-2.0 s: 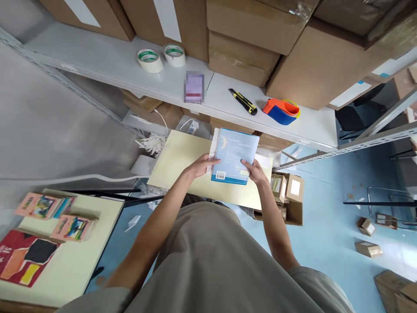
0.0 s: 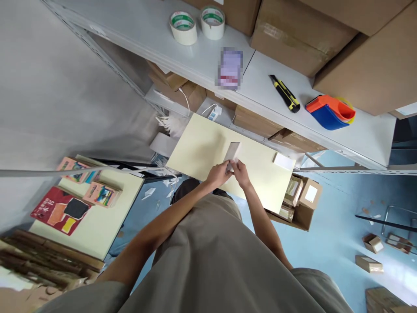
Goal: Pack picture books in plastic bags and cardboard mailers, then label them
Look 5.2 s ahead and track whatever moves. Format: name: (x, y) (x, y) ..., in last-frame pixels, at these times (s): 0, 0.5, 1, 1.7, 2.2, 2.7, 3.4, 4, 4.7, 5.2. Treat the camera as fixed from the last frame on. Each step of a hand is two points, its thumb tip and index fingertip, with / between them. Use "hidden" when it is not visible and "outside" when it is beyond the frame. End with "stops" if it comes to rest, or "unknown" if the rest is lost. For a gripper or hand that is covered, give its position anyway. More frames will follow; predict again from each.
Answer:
blue picture book in clear plastic bag: (231, 154) (202, 142) stops
cardboard mailer box with white label: hidden hidden hidden hidden hidden hidden hidden hidden (31, 312) outside
bunch of flattened cardboard boxes: (26, 278) (26, 278) (26, 278) (26, 278) (26, 278) (26, 278) (9, 302) (0, 308) outside outside
right hand: (230, 159)/(228, 163) (198, 155)/(203, 149) (187, 153)/(194, 147) (137, 175)/(149, 177) (71, 266)/(93, 253) (66, 299)/(81, 285) (98, 280)/(107, 274) (89, 290)/(97, 285) outside outside

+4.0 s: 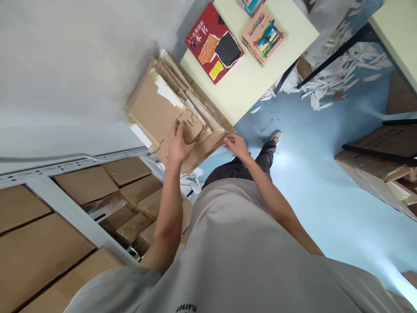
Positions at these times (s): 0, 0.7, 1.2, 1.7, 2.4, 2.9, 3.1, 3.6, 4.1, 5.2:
cardboard mailer box with white label: hidden (190, 124) (179, 115) (295, 59) outside outside outside outside outside outside
bunch of flattened cardboard boxes: (166, 111) (139, 105) (106, 92) (140, 124) (188, 114) hidden hidden hidden hidden hidden
left hand: (203, 140)/(186, 120) (168, 136)/(147, 109) (140, 131)/(108, 110) (201, 142)/(191, 117) outside outside outside unknown
right hand: (221, 138)/(223, 139) (195, 146)/(202, 150) (189, 138)/(194, 137) (342, 125)/(336, 113) outside outside outside outside outside outside

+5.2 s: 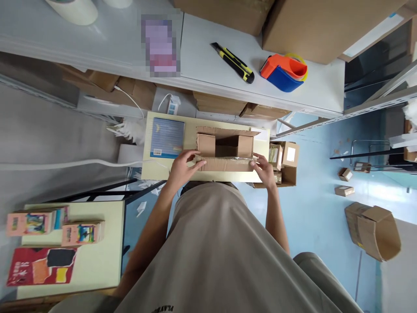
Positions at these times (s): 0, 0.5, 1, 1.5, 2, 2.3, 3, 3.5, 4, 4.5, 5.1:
orange and blue tape dispenser: (284, 72) (284, 72) (284, 72) (284, 72) (284, 72) (284, 72) (275, 80) (230, 126) (203, 152) (201, 163) (216, 148)
left hand: (205, 162)/(200, 153) (204, 157)/(199, 129) (203, 152)/(202, 146) (200, 148)/(200, 145) (200, 146)/(199, 144) (234, 114)/(235, 111) (242, 124)/(246, 117) (217, 151)/(218, 147) (156, 133)/(182, 136) (155, 152)/(176, 153) (186, 143)/(188, 149)
right hand: (251, 162)/(250, 162) (248, 155)/(260, 133) (247, 154)/(247, 149) (249, 151)/(247, 149) (248, 152)/(246, 151) (275, 117)/(275, 111) (266, 92)/(278, 81) (219, 143)/(225, 132) (197, 169)/(208, 151) (189, 179)/(209, 165) (201, 162)/(232, 156)

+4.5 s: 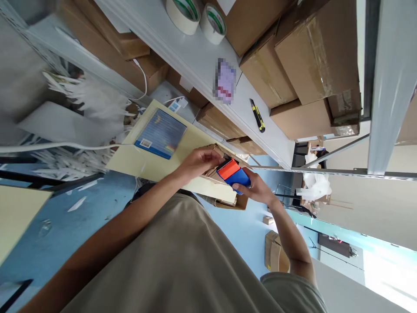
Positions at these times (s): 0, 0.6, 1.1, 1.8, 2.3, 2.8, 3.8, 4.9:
orange and blue tape dispenser: (234, 175) (255, 169) (246, 160) (240, 162) (238, 159) (249, 165) (241, 173) (267, 180)
left hand: (229, 160)/(222, 162) (204, 153)/(200, 158) unknown
right hand: (229, 185)/(234, 178) (251, 176)/(262, 177) (236, 163)/(253, 168) (230, 168)/(247, 171) (229, 164)/(247, 167) (239, 170)/(254, 174) (234, 175)/(239, 176) (264, 183)/(266, 185)

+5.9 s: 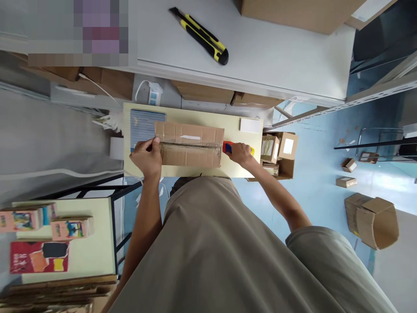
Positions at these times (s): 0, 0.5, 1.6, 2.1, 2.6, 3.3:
cardboard mailer box with white label: (190, 144) (177, 148) (184, 145) (188, 149) (186, 143) (196, 146)
orange and blue tape dispenser: (237, 150) (259, 120) (263, 53) stops
left hand: (156, 140)/(158, 141) (221, 120)/(222, 98) (169, 149)/(163, 144) (179, 149)/(176, 151) (165, 153)/(165, 156) (173, 145)/(174, 136)
right hand: (227, 153)/(232, 152) (259, 130)/(265, 126) (216, 150)/(224, 139) (219, 149)/(218, 156) (227, 158)/(229, 157) (229, 150)/(230, 146)

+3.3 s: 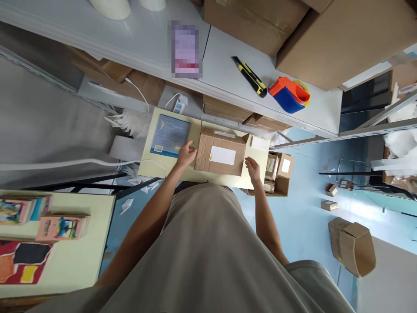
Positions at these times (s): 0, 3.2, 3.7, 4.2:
blue picture book in clear plastic bag: (170, 136) (238, 117) (238, 145) (232, 156)
cardboard mailer box with white label: (222, 153) (228, 151) (230, 156) (232, 152)
left hand: (195, 150)/(196, 143) (216, 115)/(219, 109) (228, 135)/(232, 137) (219, 154)/(225, 154)
right hand: (245, 160)/(244, 158) (244, 152)/(242, 144) (248, 162)/(243, 160) (247, 163)/(243, 160)

